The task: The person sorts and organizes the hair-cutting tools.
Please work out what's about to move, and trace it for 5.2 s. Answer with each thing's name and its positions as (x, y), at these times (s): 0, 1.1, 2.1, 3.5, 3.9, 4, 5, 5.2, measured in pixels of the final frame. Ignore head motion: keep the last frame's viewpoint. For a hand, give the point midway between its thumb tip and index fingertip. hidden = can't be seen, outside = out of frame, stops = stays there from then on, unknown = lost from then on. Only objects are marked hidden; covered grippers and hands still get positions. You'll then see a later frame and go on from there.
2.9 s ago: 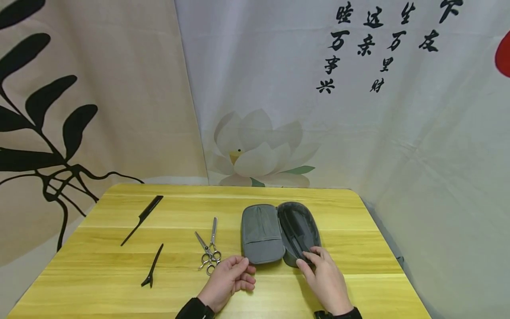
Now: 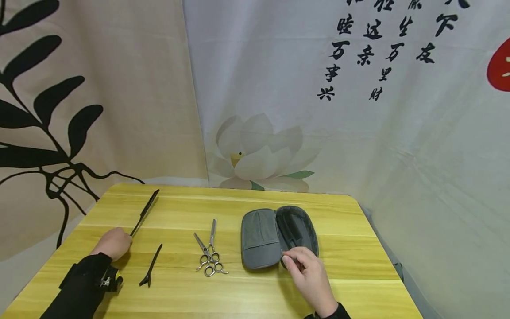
black tail comb: (143, 216) (264, 229) (280, 249) (244, 252) (243, 257) (243, 257) (272, 233) (272, 233)
left hand: (127, 242) (249, 261) (261, 271) (232, 245) (234, 247) (234, 247) (237, 255) (242, 258)
right hand: (280, 256) (273, 261) (268, 269) (272, 266) (272, 267) (272, 268) (287, 255) (287, 254)

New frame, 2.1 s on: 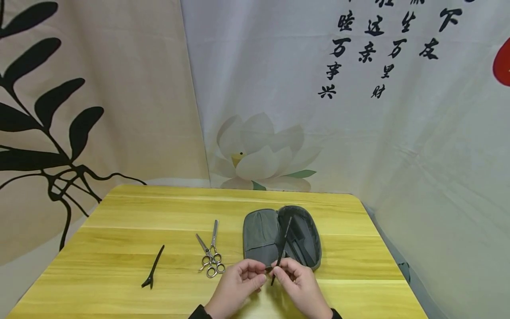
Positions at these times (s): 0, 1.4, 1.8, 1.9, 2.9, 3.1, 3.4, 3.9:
black tail comb: (282, 250) (245, 253) (244, 258) (244, 258) (273, 234) (273, 233) (273, 233) (280, 228)
left hand: (263, 272) (234, 246) (235, 248) (236, 248) (239, 256) (243, 259) (251, 261) (242, 260)
right hand: (270, 270) (274, 267) (275, 268) (274, 269) (289, 255) (289, 255) (289, 256) (294, 253)

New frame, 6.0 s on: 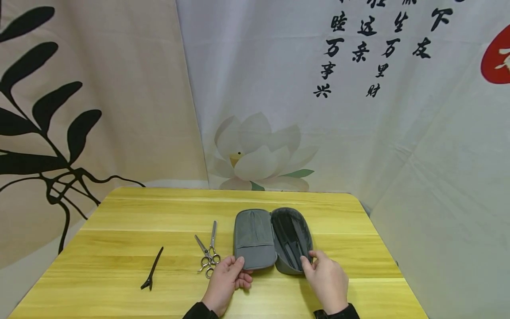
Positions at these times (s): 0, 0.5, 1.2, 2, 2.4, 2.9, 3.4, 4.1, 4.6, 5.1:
left hand: (242, 261) (242, 261) (242, 260) (245, 264) (246, 269) (246, 269) (245, 271) (242, 276) (184, 250) (159, 255)

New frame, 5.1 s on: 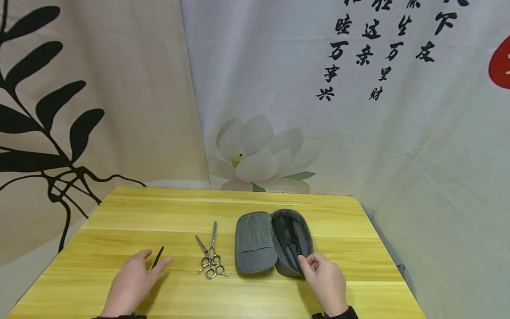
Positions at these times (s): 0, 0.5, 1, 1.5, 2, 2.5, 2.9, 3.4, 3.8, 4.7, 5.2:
black hair clip: (155, 264) (150, 266) (148, 266) (151, 264) (163, 253) (171, 246) (213, 246) (245, 261) (247, 262) (272, 243) (304, 227)
left hand: (159, 255) (146, 272) (145, 274) (146, 271) (158, 260) (170, 250) (215, 251) (249, 265) (252, 265) (241, 268) (243, 270)
right hand: (300, 263) (300, 263) (300, 263) (300, 263) (300, 262) (300, 260) (279, 261) (257, 274) (260, 275) (279, 261) (306, 246)

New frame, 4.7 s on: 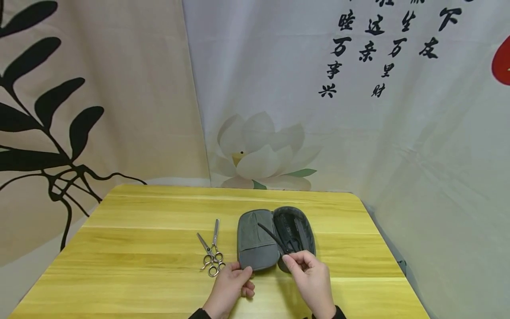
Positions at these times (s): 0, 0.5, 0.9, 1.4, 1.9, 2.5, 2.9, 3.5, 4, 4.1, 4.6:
black hair clip: (276, 240) (307, 224) (318, 216) (308, 226) (306, 230) (305, 236) (303, 239) (303, 239) (303, 239) (303, 239) hidden
left hand: (244, 265) (246, 268) (247, 268) (247, 268) (247, 268) (247, 268) (250, 272) (199, 241) (206, 261) (210, 262) (217, 263)
right hand: (282, 258) (308, 243) (319, 233) (311, 242) (309, 246) (307, 252) stops

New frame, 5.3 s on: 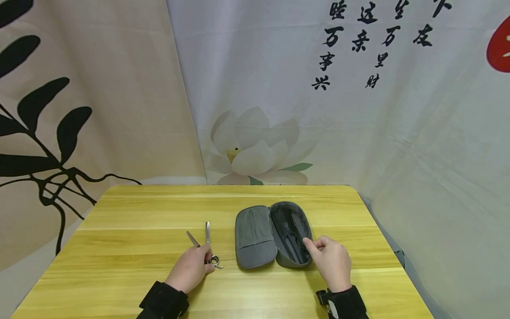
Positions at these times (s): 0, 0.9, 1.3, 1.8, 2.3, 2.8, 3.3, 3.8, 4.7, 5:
silver thinning shears: (208, 245) (203, 240) (211, 237) (200, 222) (228, 241) (239, 250) (240, 253) (258, 243) (270, 231) (279, 226)
left hand: (210, 264) (206, 264) (204, 255) (208, 236) (245, 252) (257, 260) (260, 260) (253, 255) (241, 253) (243, 255)
right hand: (305, 246) (304, 246) (302, 246) (297, 246) (268, 262) (262, 272) (264, 269) (274, 255) (279, 247) (286, 245)

